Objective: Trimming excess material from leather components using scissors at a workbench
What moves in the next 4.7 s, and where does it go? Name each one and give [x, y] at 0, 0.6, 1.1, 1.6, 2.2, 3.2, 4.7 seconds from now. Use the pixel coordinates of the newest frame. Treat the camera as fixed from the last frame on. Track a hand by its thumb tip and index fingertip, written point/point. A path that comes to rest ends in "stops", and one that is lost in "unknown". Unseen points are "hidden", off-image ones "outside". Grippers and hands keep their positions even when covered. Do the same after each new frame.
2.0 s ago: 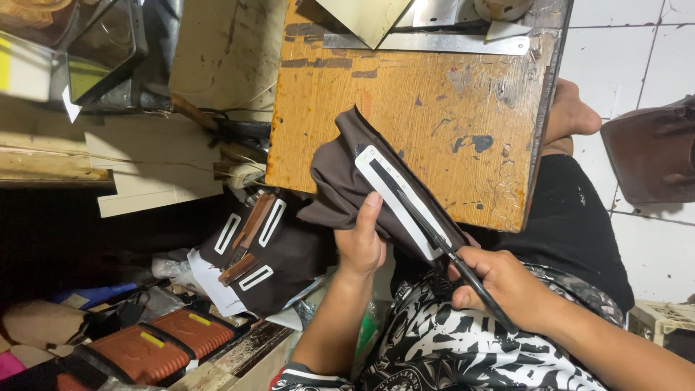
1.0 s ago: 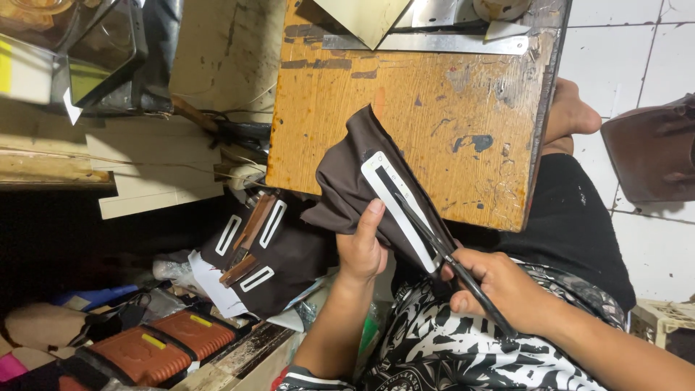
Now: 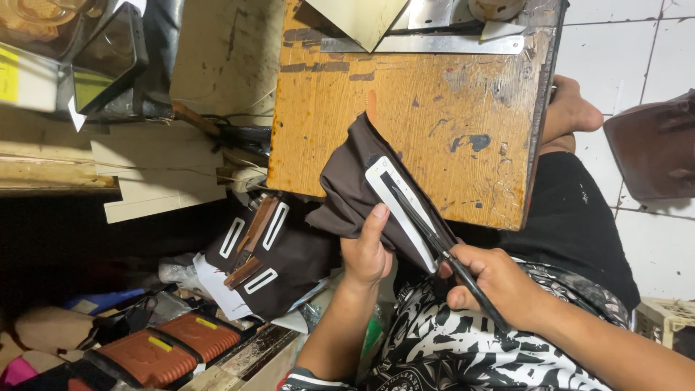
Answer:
brown lining panel with white slot frame: [379, 201] [386, 200] [388, 201] [390, 202] [372, 207] [382, 217] [363, 203]
left hand: [382, 207]/[365, 178] [388, 209]/[373, 180] [390, 210]/[376, 180] [368, 223]/[349, 190] [357, 190]/[351, 168] [375, 205]/[371, 179] [348, 200]/[342, 184]
right hand: [446, 295]/[447, 279] [440, 292]/[449, 278] [442, 291]/[448, 276] [435, 285]/[453, 278] [471, 305]/[454, 284] [468, 306]/[462, 280] [458, 312]/[432, 290]

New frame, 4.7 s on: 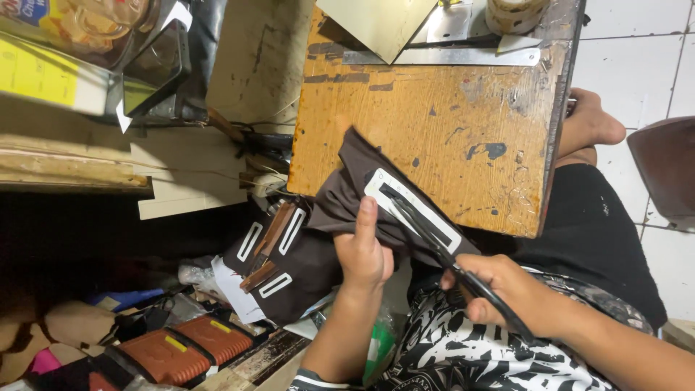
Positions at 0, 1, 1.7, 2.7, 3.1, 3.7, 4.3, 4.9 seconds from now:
black scissors: [454, 266] [438, 264] [434, 263] [436, 264] [443, 263] [513, 174] [514, 186] [483, 199]
brown lining panel with white slot frame: [380, 206] [381, 209] [381, 209] [384, 209] [368, 202] [313, 34] [345, 77] [345, 77]
left hand: [367, 203]/[360, 187] [369, 210]/[358, 194] [369, 209]/[350, 190] [373, 209]/[358, 190] [340, 196]/[349, 196] [249, 18]/[270, 36] [276, 199]/[277, 194] [440, 229]/[441, 208]
right hand: [472, 311]/[447, 293] [451, 303]/[432, 292] [443, 299]/[427, 290] [440, 290]/[446, 296] [447, 293]/[450, 299] [502, 188]/[486, 204] [489, 208]/[489, 211] [469, 225]/[461, 220]

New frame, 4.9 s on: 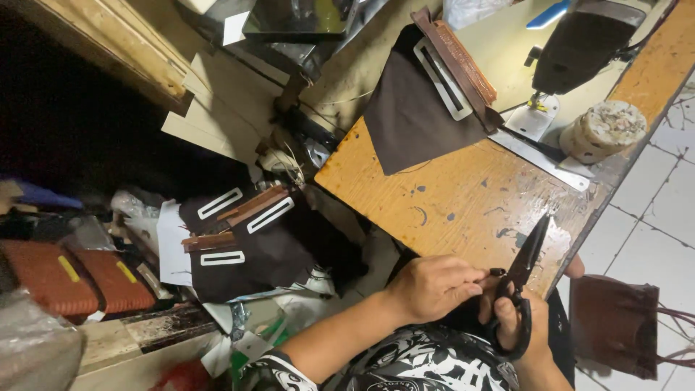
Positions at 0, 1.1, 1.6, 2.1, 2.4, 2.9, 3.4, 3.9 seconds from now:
black scissors: [516, 280] [529, 266] [497, 262] [523, 270] [532, 271] [535, 273] [539, 272] [521, 271]
brown lining panel with white slot frame: [280, 226] [280, 226] [280, 226] [276, 230] [270, 225] [263, 235] [247, 238] [302, 234]
left hand: [478, 290]/[484, 272] [302, 237]/[287, 228] [264, 251]/[250, 257] [252, 234]/[249, 240] [246, 231]/[243, 227] [229, 227]/[237, 225] [207, 225]/[213, 227] [245, 213]/[249, 187]
right hand: [500, 298]/[480, 288] [492, 275]/[480, 288] [470, 281]/[464, 272] [483, 278]/[488, 285] [490, 281]/[497, 274] [492, 282]/[495, 287] [494, 278]/[496, 272] [483, 293]/[483, 282]

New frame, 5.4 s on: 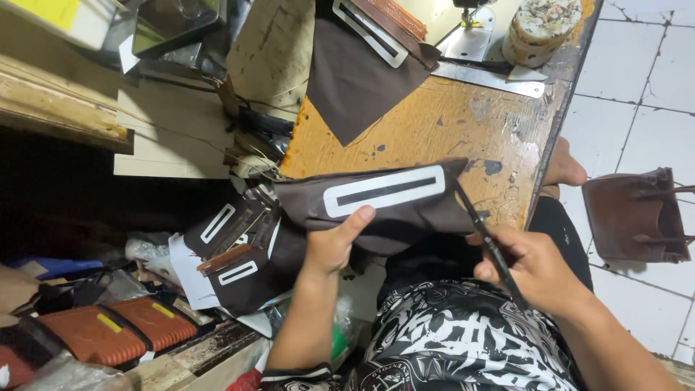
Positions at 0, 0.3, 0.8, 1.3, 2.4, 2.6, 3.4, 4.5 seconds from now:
black scissors: [488, 241] [506, 200] [525, 198] [478, 237] [449, 254] [445, 262] stops
brown lining panel with white slot frame: [380, 203] [382, 210] [402, 198] [395, 216] [373, 205] [367, 199] [368, 197] [366, 189]
left hand: [368, 209]/[350, 177] [352, 199]/[348, 167] [354, 204]/[373, 175] [372, 203]/[377, 193] [376, 210]/[367, 192] [379, 212]/[371, 194] [381, 207]/[378, 198] [386, 213]/[377, 217]
right hand: [478, 267]/[474, 243] [465, 241]/[479, 204] [470, 225]/[487, 201] [447, 258]/[455, 234] [442, 290]/[438, 270] [456, 292]/[442, 288] [459, 286]/[445, 290] [456, 283]/[442, 293]

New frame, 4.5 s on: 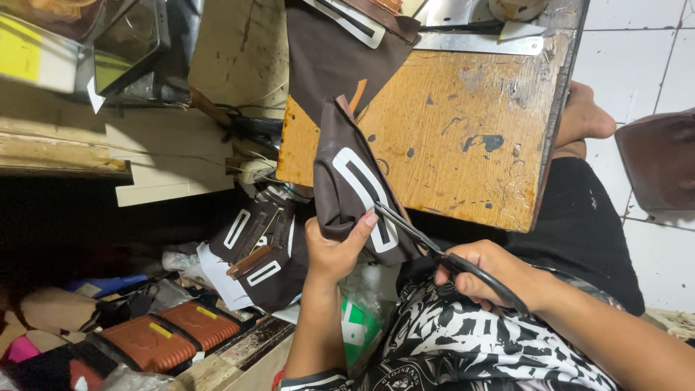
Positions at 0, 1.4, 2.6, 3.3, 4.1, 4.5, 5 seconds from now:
brown lining panel with white slot frame: [356, 190] [359, 190] [358, 193] [361, 192] [361, 208] [356, 207] [353, 209]
left hand: [376, 215]/[367, 220] [383, 204]/[365, 194] [382, 198]/[366, 190] [383, 204]/[371, 196] [309, 203]/[330, 172] [352, 198]/[342, 176] [354, 205]/[342, 178]
right hand: [456, 282]/[447, 290] [434, 286]/[426, 276] [423, 283]/[427, 269] [438, 278]/[434, 276] [432, 290]/[447, 270] [440, 306]/[440, 278] [456, 308]/[444, 274]

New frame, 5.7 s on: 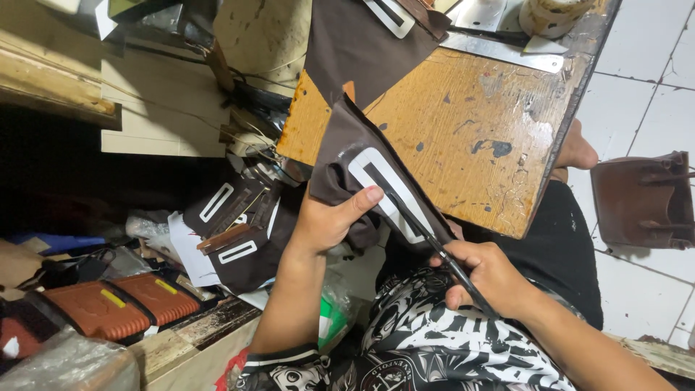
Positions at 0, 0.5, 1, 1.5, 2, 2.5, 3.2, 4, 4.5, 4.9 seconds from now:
black scissors: [439, 249] [439, 248] [439, 248] [440, 247] [439, 245] [440, 245] [444, 264] [458, 280] [441, 271] [443, 271]
brown lining panel with white slot frame: [375, 185] [384, 188] [387, 191] [391, 193] [392, 194] [392, 192] [376, 198] [372, 206] [363, 220] [373, 225]
left hand: [378, 190]/[363, 148] [386, 197]/[375, 162] [394, 202]/[387, 177] [400, 205]/[392, 180] [402, 207]/[396, 188] [395, 203]/[391, 175] [365, 187]/[363, 173] [348, 194]/[338, 163] [355, 197]/[351, 173] [367, 207]/[372, 183]
right hand: [450, 301]/[436, 266] [451, 300]/[434, 264] [445, 303]/[435, 264] [443, 302]/[435, 262] [443, 300]/[433, 259] [433, 295]/[434, 258] [448, 311]/[446, 285] [465, 332]/[448, 292] [452, 326]/[441, 289] [455, 316]/[433, 285]

